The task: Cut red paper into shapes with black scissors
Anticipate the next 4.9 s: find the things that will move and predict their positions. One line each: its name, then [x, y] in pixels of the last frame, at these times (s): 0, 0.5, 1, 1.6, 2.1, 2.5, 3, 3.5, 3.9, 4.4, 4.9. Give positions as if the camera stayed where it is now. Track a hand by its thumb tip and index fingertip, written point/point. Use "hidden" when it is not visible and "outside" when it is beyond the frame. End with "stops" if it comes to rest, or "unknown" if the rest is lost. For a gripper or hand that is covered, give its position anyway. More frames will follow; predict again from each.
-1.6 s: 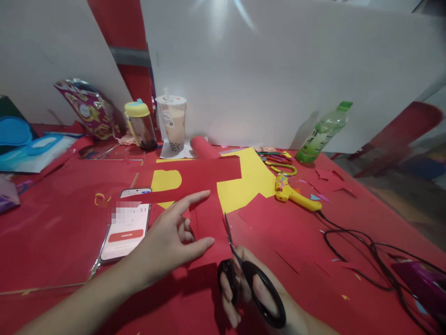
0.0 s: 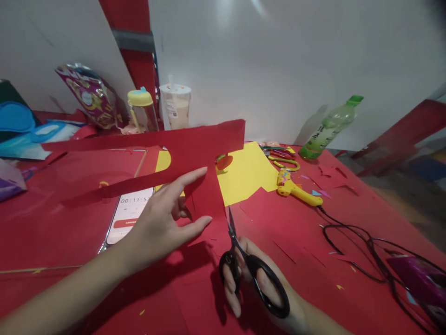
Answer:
black scissors: [243, 259] [245, 258] [248, 258] [249, 256] [249, 257] [249, 255] [247, 254] [245, 254] [251, 255] [255, 255] [255, 254]
red paper sheet with cutouts: [199, 165] [209, 176] [212, 183] [213, 183] [210, 184] [210, 181] [209, 182] [209, 181] [212, 186] [215, 187] [217, 190]
left hand: [206, 215]/[203, 170] [210, 228]/[215, 182] [211, 235]/[220, 189] [214, 237]/[217, 191] [214, 238]/[213, 193] [214, 238]/[212, 191] [214, 235]/[212, 190] [215, 234]/[215, 189] [218, 243]/[217, 195] [219, 246]/[219, 196] [221, 250]/[221, 200]
right hand: [261, 272]/[243, 276] [262, 276]/[242, 274] [262, 279]/[242, 268] [261, 273]/[240, 267] [261, 268]/[239, 268] [260, 267]/[242, 269] [255, 267]/[243, 269] [254, 271]/[246, 261] [263, 268]/[243, 255] [276, 274]/[242, 250] [266, 262]/[240, 250]

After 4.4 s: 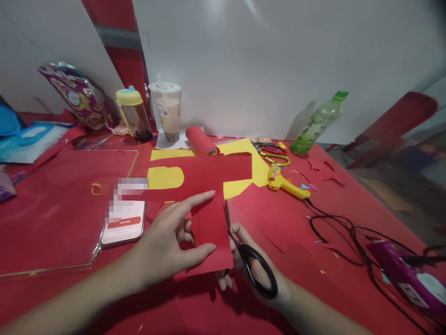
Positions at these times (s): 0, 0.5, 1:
right hand: [256, 262]/[230, 243] [249, 253]/[229, 244] [247, 251]/[229, 244]

